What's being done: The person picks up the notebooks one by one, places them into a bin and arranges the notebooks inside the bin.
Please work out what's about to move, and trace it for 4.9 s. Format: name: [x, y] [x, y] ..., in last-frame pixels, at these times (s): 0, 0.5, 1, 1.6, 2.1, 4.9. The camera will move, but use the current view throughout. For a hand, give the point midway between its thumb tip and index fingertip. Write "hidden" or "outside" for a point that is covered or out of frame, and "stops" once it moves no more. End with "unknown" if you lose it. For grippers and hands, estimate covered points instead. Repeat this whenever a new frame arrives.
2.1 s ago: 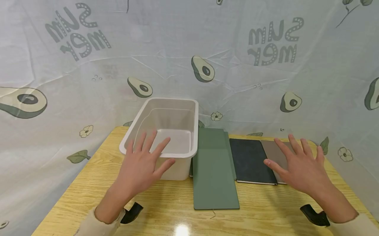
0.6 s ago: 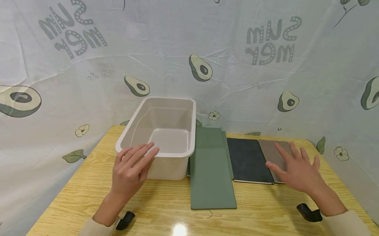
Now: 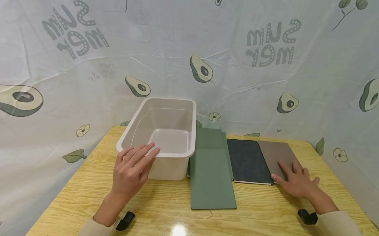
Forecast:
right hand: [272, 167] [271, 166] [272, 163] [272, 163] [279, 164] unknown

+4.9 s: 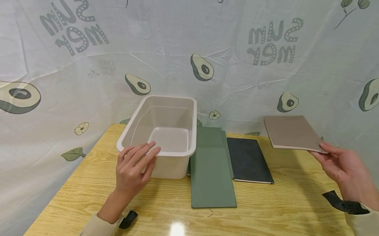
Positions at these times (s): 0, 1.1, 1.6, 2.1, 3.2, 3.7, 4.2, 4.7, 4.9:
brown notebook: hidden [294, 118] [287, 117] [277, 117] [248, 110] [233, 107] [214, 105] [196, 104] [193, 104]

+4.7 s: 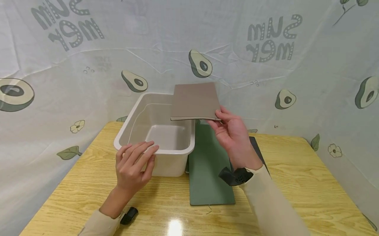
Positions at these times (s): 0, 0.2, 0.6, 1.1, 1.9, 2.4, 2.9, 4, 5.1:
brown notebook: [195, 102] [192, 102] [181, 103] [175, 104] [163, 109] [162, 110] [161, 118] [164, 132] [169, 141]
right hand: [214, 108] [210, 108] [199, 109] [190, 108] [177, 110] [175, 110] [172, 114] [168, 124] [162, 123]

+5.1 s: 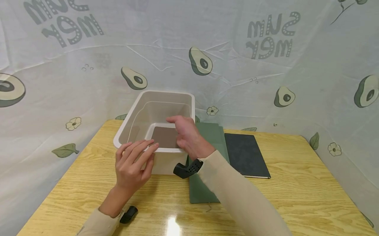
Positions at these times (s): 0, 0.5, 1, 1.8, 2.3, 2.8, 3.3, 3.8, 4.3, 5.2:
right hand: [162, 119] [164, 115] [166, 112] [190, 125] [210, 129] [228, 130] [246, 129] [253, 130] [251, 134] [239, 155]

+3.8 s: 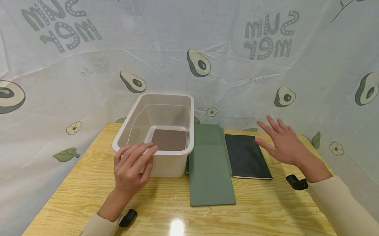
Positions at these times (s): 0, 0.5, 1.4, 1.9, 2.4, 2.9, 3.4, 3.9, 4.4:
right hand: [252, 132] [250, 136] [239, 157] stops

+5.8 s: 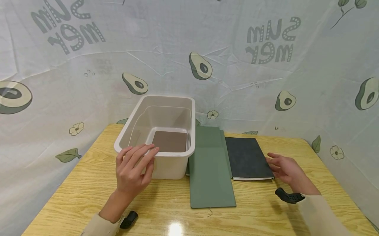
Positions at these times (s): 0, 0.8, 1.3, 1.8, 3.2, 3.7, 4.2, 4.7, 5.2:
black notebook: [248, 158] [248, 157] [249, 157] [249, 153] [255, 135] [256, 128] [258, 124] [256, 120] [254, 118]
right hand: [264, 155] [260, 160] [261, 160] [262, 156] [270, 140] [271, 133] [273, 131] [272, 127] [270, 125]

